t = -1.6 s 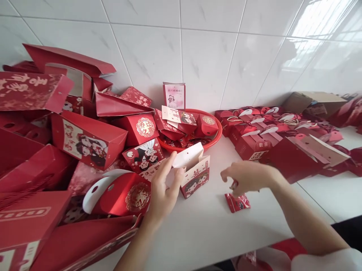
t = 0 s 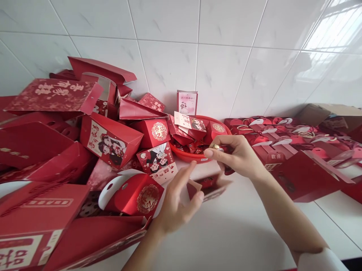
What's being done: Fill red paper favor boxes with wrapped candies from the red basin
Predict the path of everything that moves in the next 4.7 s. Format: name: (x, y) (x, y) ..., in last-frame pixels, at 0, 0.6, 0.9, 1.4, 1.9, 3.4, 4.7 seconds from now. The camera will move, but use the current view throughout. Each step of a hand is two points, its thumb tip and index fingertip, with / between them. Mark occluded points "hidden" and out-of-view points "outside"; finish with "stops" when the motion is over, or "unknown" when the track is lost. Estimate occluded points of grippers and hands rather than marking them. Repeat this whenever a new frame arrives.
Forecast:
red and cream favor box with cartoon couple: (208, 187) (208, 187) (208, 187) (208, 187) (208, 187) (250, 192) hidden
gold and red wrapped candies: (221, 151) (227, 161) (223, 153) (216, 155) hidden hidden hidden
left hand: (200, 189)/(197, 162) (202, 207)/(209, 171) (199, 190)/(198, 161) (195, 185)/(191, 159) (197, 185)/(194, 159) (205, 193)/(212, 188) (208, 197)/(216, 194)
right hand: (203, 154)/(213, 159) (212, 167)/(221, 170) (218, 141)/(222, 156) (212, 157)/(212, 159) (197, 126)/(203, 135) (264, 181)/(260, 182) unknown

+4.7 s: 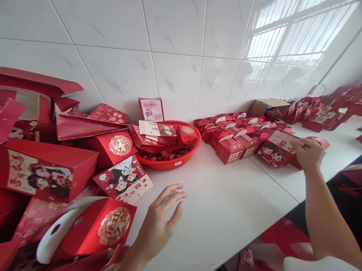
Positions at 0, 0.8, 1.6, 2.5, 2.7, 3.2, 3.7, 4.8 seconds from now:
red and cream favor box with cartoon couple: (157, 131) (157, 131) (154, 126) (167, 205) (170, 205) stops
small red box with gold emblem: (187, 135) (187, 135) hidden (181, 136) (178, 135) (168, 122) (163, 127) (158, 129)
left hand: (181, 202)/(189, 197) (183, 207)/(192, 203) (176, 206)/(185, 201) (152, 194)/(161, 195) (159, 193)/(168, 189) stops

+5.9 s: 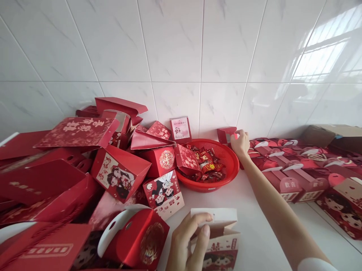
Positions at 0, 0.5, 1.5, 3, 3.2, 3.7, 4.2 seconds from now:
small red box with gold emblem: (227, 136) (233, 142) stops
right hand: (233, 135)/(233, 134) (200, 162)/(195, 150) (208, 167)/(197, 158) (208, 181)/(200, 164) (209, 171)/(201, 167) (216, 162)/(212, 161) (212, 158)/(205, 154)

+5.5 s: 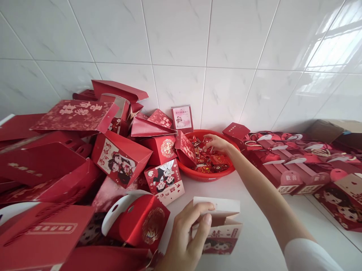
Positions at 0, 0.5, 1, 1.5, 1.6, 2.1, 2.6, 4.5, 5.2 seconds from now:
red and cream favor box with cartoon couple: (219, 228) (219, 227) (219, 228) (219, 228) (219, 228) (220, 226) (220, 226) (220, 229) (201, 202)
left hand: (209, 214)/(217, 209) (210, 214)/(217, 209) (209, 213)/(216, 208) (211, 214)/(218, 211) (211, 215)/(218, 210) (209, 214)/(217, 212) (209, 215)/(216, 213) (209, 216)/(216, 213) (195, 192)/(194, 177)
right hand: (205, 148)/(200, 141) (207, 140)/(208, 139) (201, 158)/(202, 153) (203, 148)/(203, 146) (206, 146)/(206, 144) (207, 149)/(208, 148) (203, 142)/(205, 140) (201, 148)/(201, 146) (228, 174)/(219, 164)

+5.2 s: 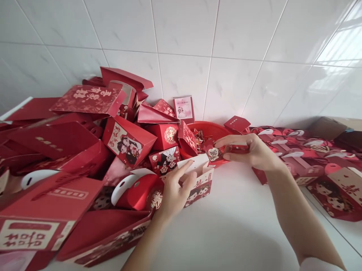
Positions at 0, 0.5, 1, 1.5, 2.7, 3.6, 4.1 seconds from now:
red and cream favor box with cartoon couple: (197, 181) (201, 187) (202, 189) (208, 188) (207, 187) (209, 189) (319, 192)
red candy packet with heart label: (213, 152) (200, 171) (201, 174) hidden hidden hidden hidden
small red wrapped candy: (239, 149) (225, 154) (210, 155) (213, 153) hidden hidden hidden
left hand: (193, 173)/(193, 161) (199, 181)/(197, 161) (200, 177)/(197, 159) (208, 175)/(207, 160) (205, 170)/(205, 158) (204, 176)/(203, 176) (211, 187)/(215, 187)
right hand: (223, 156)/(215, 148) (211, 163)/(202, 157) (197, 160)/(193, 158) (200, 151)/(199, 151) (216, 177)/(216, 153) (218, 174)/(221, 171) (353, 191)/(352, 196)

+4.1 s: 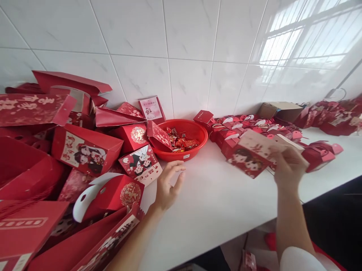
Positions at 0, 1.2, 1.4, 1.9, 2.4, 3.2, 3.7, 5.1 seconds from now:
tall red favor box with scalloped top: (93, 245) (93, 245) (81, 261) (191, 163) (186, 158) (171, 175) (175, 183) (178, 174)
left hand: (182, 173)/(186, 172) (207, 210)/(213, 212) (211, 218)/(216, 220) (205, 205)/(211, 205) (195, 193)/(181, 165) (166, 167)/(171, 175) (172, 173)/(180, 175) (174, 189)/(180, 167)
right hand: (269, 147)/(270, 151) (142, 222)/(133, 212) (131, 227)/(135, 222) (206, 136)/(214, 138) (197, 149)/(203, 154) (185, 162)/(192, 166) (192, 179)/(187, 180) (168, 133)/(170, 132)

